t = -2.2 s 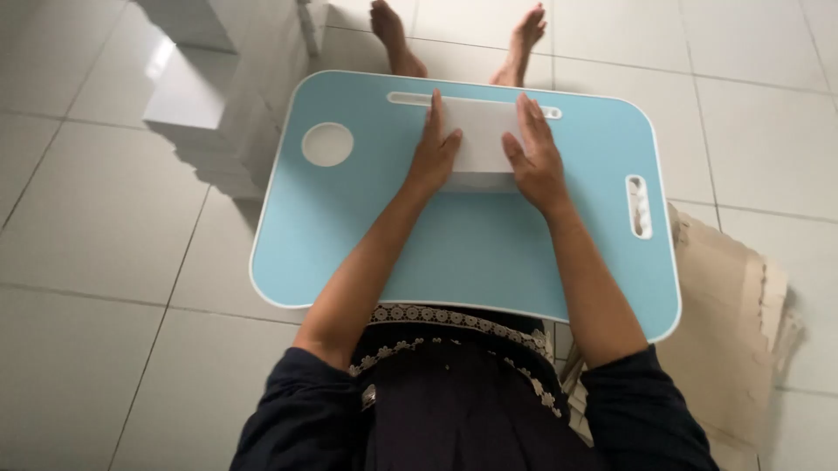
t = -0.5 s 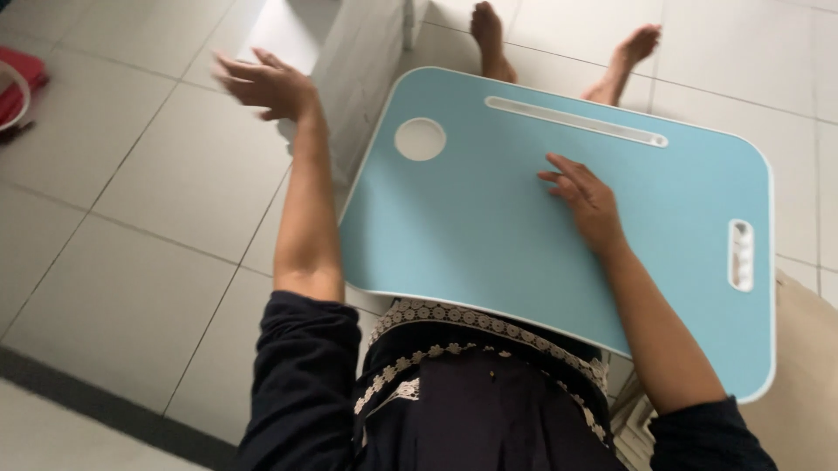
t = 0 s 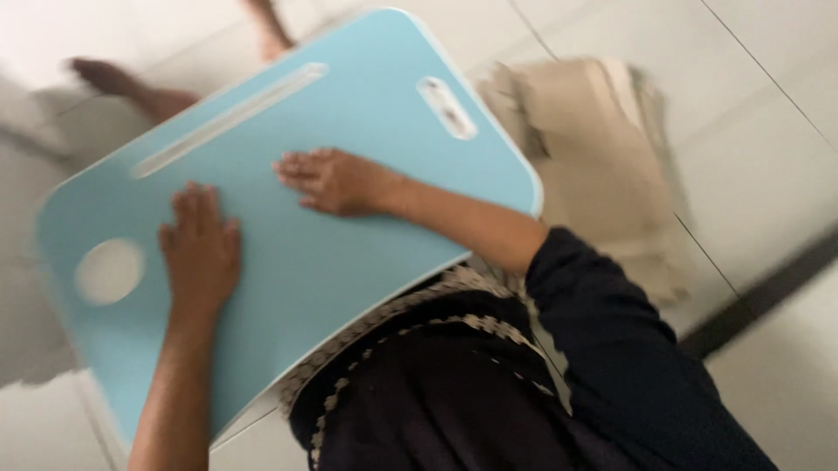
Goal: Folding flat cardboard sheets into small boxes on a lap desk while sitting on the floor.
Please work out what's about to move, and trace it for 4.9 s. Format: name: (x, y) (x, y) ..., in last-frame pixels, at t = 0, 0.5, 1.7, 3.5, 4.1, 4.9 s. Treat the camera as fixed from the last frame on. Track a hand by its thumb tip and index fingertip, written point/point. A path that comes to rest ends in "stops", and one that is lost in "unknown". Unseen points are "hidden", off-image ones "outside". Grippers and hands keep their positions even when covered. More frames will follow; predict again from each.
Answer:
brown and white die-cut cardboard sheet: (592, 164) (584, 170) (586, 181) (299, 148) (278, 175) (254, 168)
left hand: (233, 223)/(208, 188) (416, 184)/(408, 139) (542, 118)/(532, 126) (298, 326)/(279, 239) (272, 313)/(266, 265) (339, 295)/(293, 236)
right hand: (295, 199)/(278, 176) (533, 143)/(538, 122) (598, 180)/(593, 177) (567, 141)/(569, 122) (387, 276)/(372, 242) (312, 289)/(310, 226)

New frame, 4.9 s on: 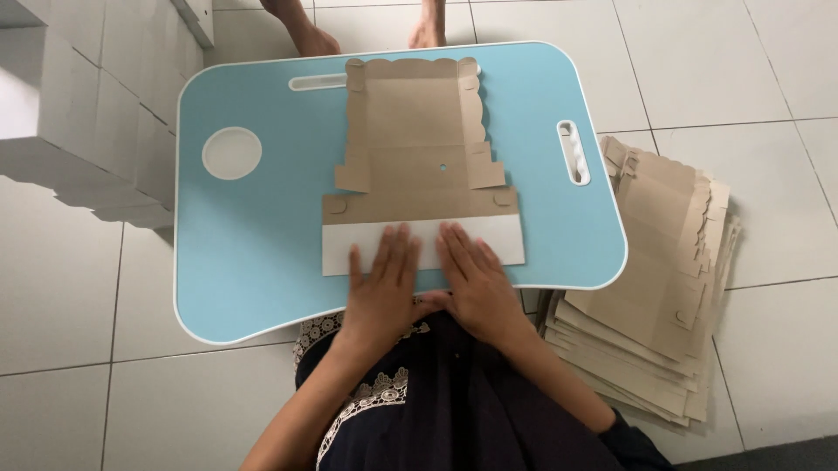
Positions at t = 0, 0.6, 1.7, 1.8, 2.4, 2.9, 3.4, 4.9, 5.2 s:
brown and white die-cut cardboard sheet: (419, 173) (418, 174) (427, 228) (430, 218) (427, 188) (419, 182) (422, 182) (425, 180) (432, 182)
left hand: (435, 304)/(416, 238) (415, 318)/(392, 240) (360, 329)/(374, 291) (358, 307)/(369, 270) (368, 233)/(343, 180) (444, 239)/(445, 197) (445, 238)/(445, 198) (405, 160)/(383, 122) (430, 162)/(422, 124)
right hand: (426, 293)/(440, 235) (437, 308)/(458, 236) (528, 307)/(511, 288) (529, 282)/(520, 269) (513, 189)/(527, 163) (465, 184)/(448, 153) (428, 120)/(437, 111) (445, 147)/(447, 121) (447, 141)/(457, 113)

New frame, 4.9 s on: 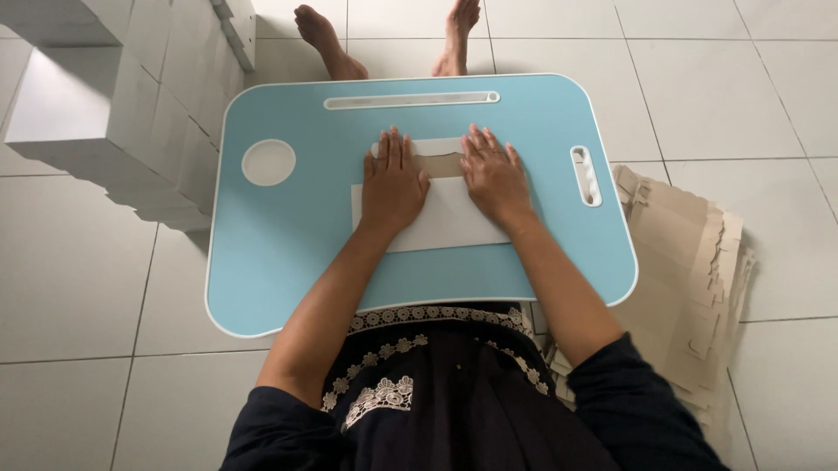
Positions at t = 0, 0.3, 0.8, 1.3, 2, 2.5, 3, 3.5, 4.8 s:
brown and white die-cut cardboard sheet: (443, 194) (450, 195) (444, 188) (440, 186) (449, 184) (445, 178) (452, 163) (451, 190) (445, 181)
left hand: (424, 174)/(405, 138) (448, 177)/(441, 140) (416, 172)/(407, 136) (415, 165)/(409, 132) (418, 163)/(409, 129) (427, 168)/(422, 158) (412, 174)/(402, 178) (433, 262)/(422, 261) (373, 261)/(376, 236)
right hand: (463, 162)/(465, 139) (465, 157)/(476, 132) (463, 148)/(477, 125) (444, 173)/(453, 141) (483, 167)/(489, 138) (469, 174)/(494, 159) (505, 180)/(528, 178) (479, 268)/(483, 255) (536, 256)/(541, 244)

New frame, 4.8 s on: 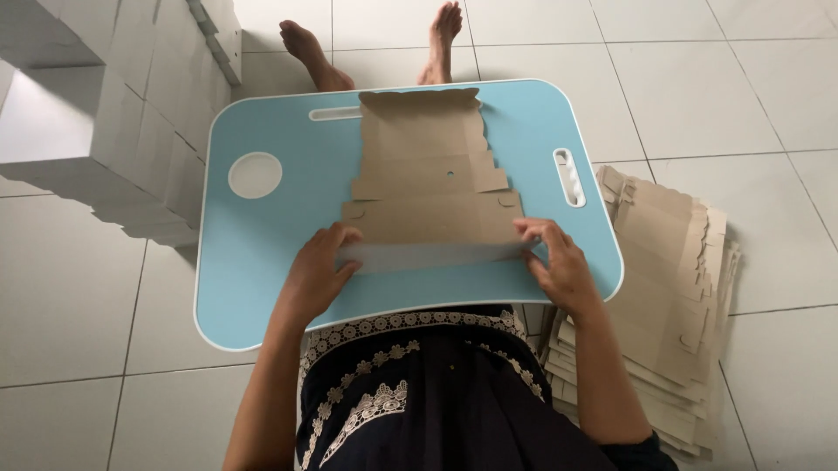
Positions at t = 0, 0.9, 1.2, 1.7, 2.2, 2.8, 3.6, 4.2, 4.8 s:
brown and white die-cut cardboard sheet: (427, 186) (435, 188) (435, 186) (431, 184) (419, 187) (418, 189) (428, 189) (430, 212) (429, 212)
left hand: (358, 267)/(361, 242) (432, 300)/(443, 267) (458, 312)/(465, 265) (455, 312)/(462, 264) (454, 309)/(461, 263) (330, 244)/(322, 212) (425, 194)/(416, 160) (431, 168)/(413, 137) (431, 172)/(414, 139)
right hand: (520, 255)/(523, 243) (470, 278)/(468, 276) (503, 260)/(497, 249) (530, 178)/(519, 156) (443, 196)/(455, 168) (430, 207)/(451, 168) (429, 209)/(450, 169) (436, 161)/(440, 152) (475, 92)/(478, 81)

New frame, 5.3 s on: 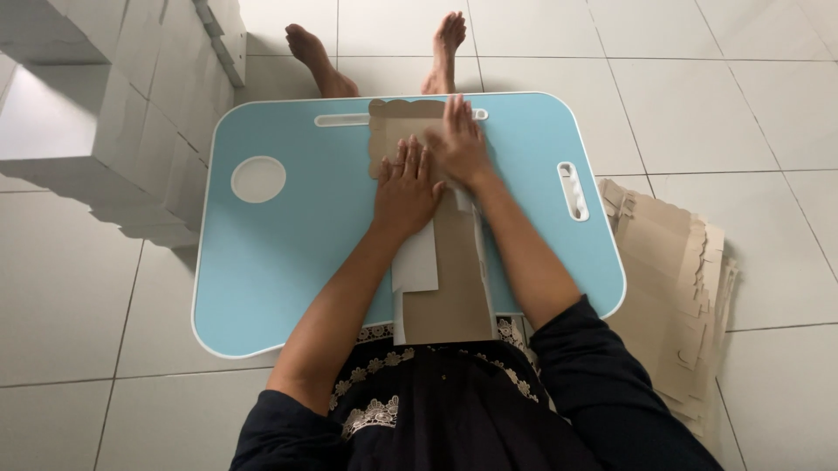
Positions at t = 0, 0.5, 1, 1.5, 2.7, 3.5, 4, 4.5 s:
brown and white die-cut cardboard sheet: (439, 222) (434, 222) (440, 224) (438, 223) (443, 220) (445, 215) (438, 209) (439, 205)
left hand: (442, 184)/(425, 149) (360, 130)/(354, 109) (385, 136)/(387, 111) (412, 140)/(403, 109) (399, 135)/(390, 103) (406, 200)/(403, 165) (416, 255)/(416, 218) (432, 327)/(423, 279)
right hand: (428, 129)/(451, 96) (414, 143)/(439, 109) (414, 144)/(437, 111) (410, 141)/(434, 109) (465, 124)/(474, 98) (484, 192)/(485, 159) (471, 255)/(474, 221) (462, 326)/(476, 273)

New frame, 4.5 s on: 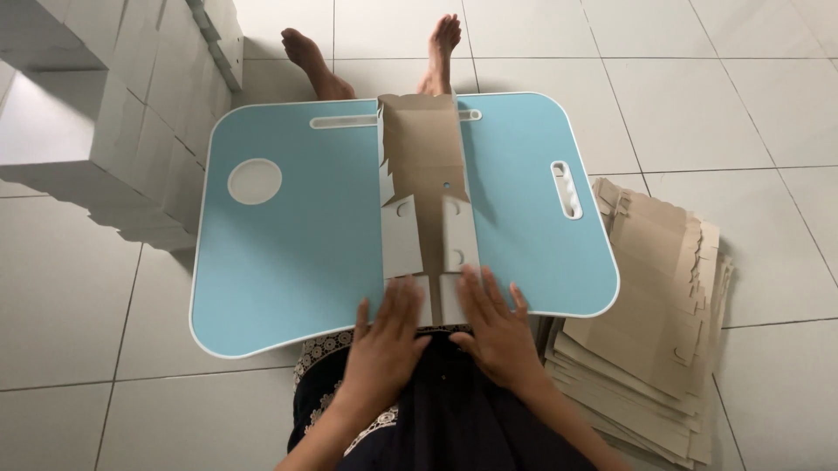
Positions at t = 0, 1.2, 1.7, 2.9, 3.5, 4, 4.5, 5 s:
brown and white die-cut cardboard sheet: (427, 209) (428, 211) (427, 212) (399, 201) (426, 201) (435, 192) stops
left hand: (422, 333)/(412, 285) (397, 276)/(390, 273) (406, 264)/(397, 255) (438, 281)/(439, 256) (401, 267)/(413, 238) (414, 269)/(400, 237) (404, 263)/(403, 232) (405, 273)/(395, 245)
right hand: (452, 332)/(466, 278) (468, 280)/(469, 269) (468, 254)/(487, 285) (445, 271)/(454, 255) (495, 244)/(482, 243) (422, 307)/(428, 274) (418, 292)/(426, 271) (422, 283)/(431, 270)

